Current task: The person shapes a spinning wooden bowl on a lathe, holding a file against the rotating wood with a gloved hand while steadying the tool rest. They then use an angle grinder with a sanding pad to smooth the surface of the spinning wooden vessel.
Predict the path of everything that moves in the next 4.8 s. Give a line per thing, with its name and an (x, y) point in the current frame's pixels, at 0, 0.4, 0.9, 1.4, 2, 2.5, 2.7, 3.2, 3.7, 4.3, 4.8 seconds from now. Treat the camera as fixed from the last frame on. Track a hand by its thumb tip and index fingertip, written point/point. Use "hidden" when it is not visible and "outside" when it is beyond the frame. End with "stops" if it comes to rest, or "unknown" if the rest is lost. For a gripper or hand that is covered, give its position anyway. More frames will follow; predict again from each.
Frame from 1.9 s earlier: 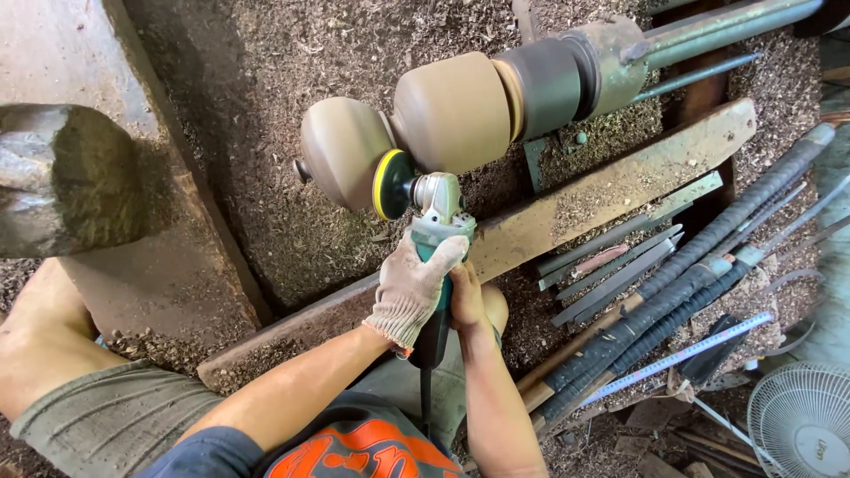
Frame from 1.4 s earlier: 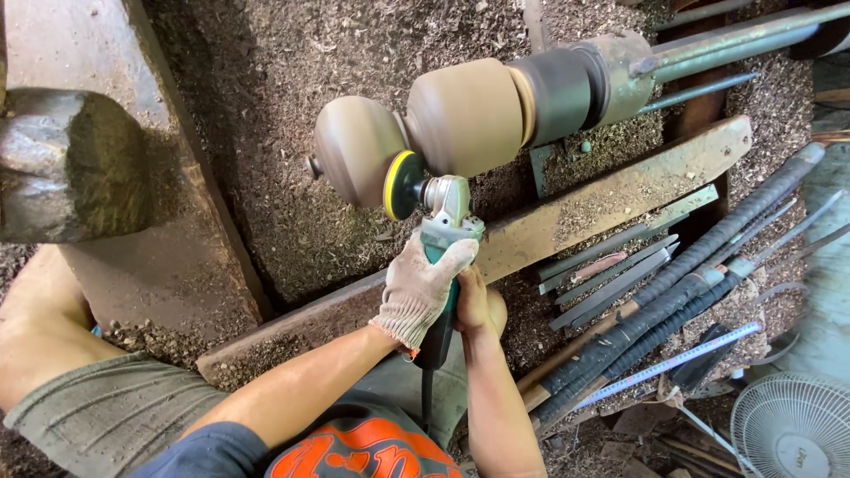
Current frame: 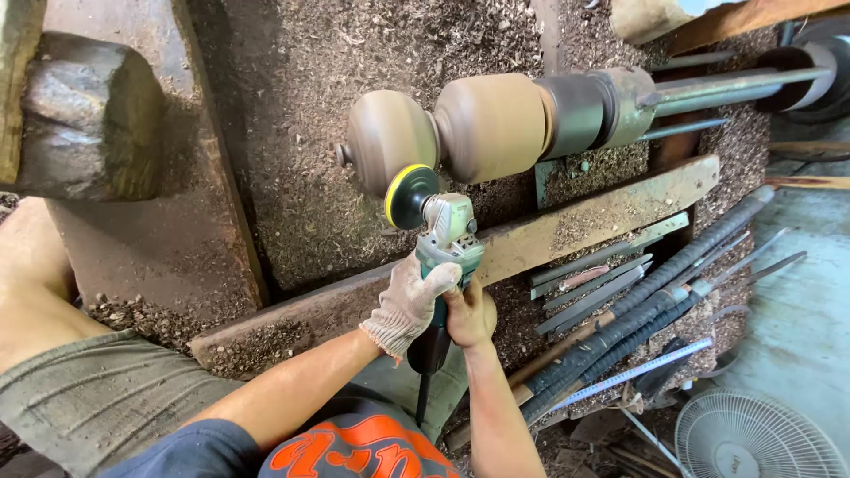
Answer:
green angle grinder with sanding pad: (445, 252) (416, 245) (453, 250) (424, 262) (360, 269) (350, 264) (346, 264) (342, 263) (341, 264) (347, 264) (356, 266)
left hand: (453, 269)/(454, 245) (402, 266)/(421, 243) (463, 272)/(452, 254) (408, 283)/(423, 260) (322, 283)/(378, 262) (309, 265)/(368, 252) (302, 260)/(363, 244) (303, 257)/(359, 241) (302, 262)/(356, 240) (311, 268)/(368, 251) (327, 272)/(369, 248)
right hand: (448, 288)/(451, 260) (397, 284)/(413, 246) (464, 321)/(446, 290) (435, 337)/(437, 301) (361, 341)/(389, 301) (348, 335)/(406, 286) (346, 335)/(407, 285) (343, 331)/(396, 279) (344, 334)/(399, 281) (352, 343)/(373, 288) (364, 345)/(387, 292)

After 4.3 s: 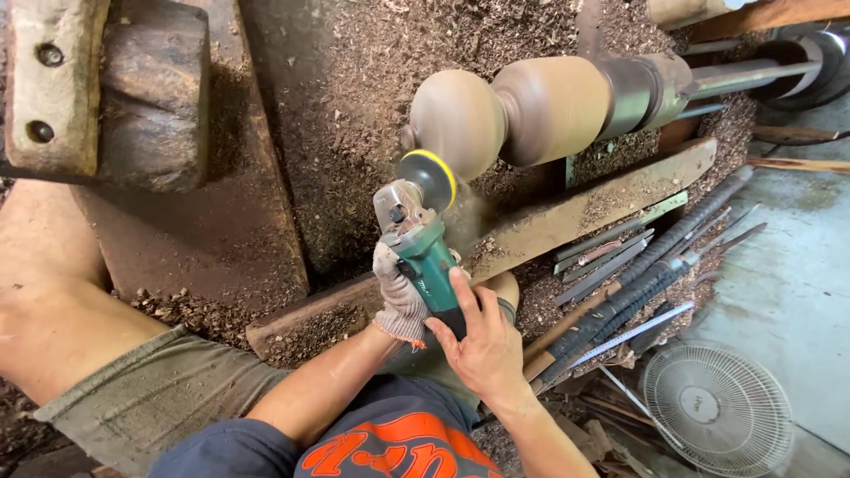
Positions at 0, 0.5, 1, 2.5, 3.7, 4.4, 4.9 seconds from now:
green angle grinder with sanding pad: (420, 246) (436, 248) (446, 242) (459, 245) (391, 240) (397, 223) (378, 227)
left hand: (380, 249)/(431, 232) (408, 254)/(439, 229) (432, 259)/(453, 248) (454, 267)/(476, 245) (351, 239)/(415, 228) (390, 235)/(413, 218) (334, 232)/(401, 211)
right hand: (429, 326)/(459, 271) (444, 328)/(477, 276) (453, 318)/(499, 263) (444, 320)/(490, 264) (396, 308)/(451, 247) (391, 303)/(434, 241) (374, 302)/(436, 245)

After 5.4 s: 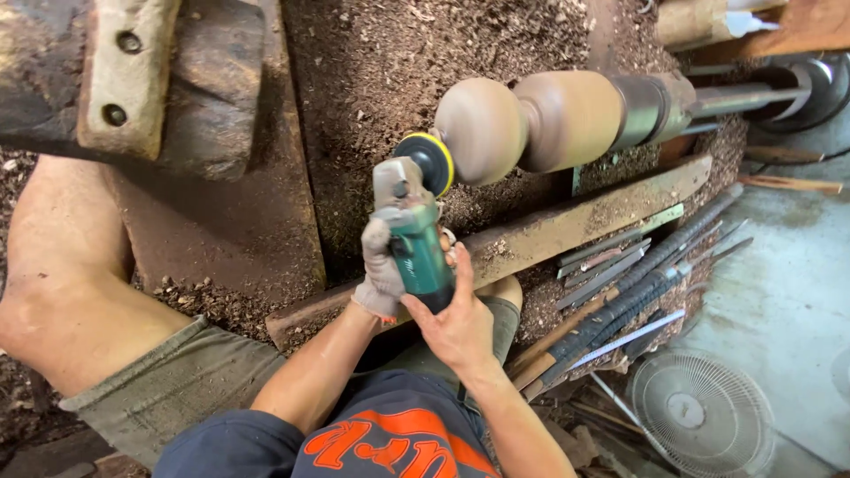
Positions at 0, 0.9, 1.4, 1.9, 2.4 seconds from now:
green angle grinder with sanding pad: (410, 223) (420, 240) (445, 257) (476, 246) (506, 241)
left hand: (376, 230)/(436, 213) (373, 243)/(444, 245) (408, 263)/(471, 239) (476, 265)/(488, 242) (547, 259)/(529, 234)
right hand: (407, 298)/(465, 248) (418, 315)/(475, 257) (437, 329)/(491, 265) (462, 315)/(512, 270) (484, 304)/(503, 262)

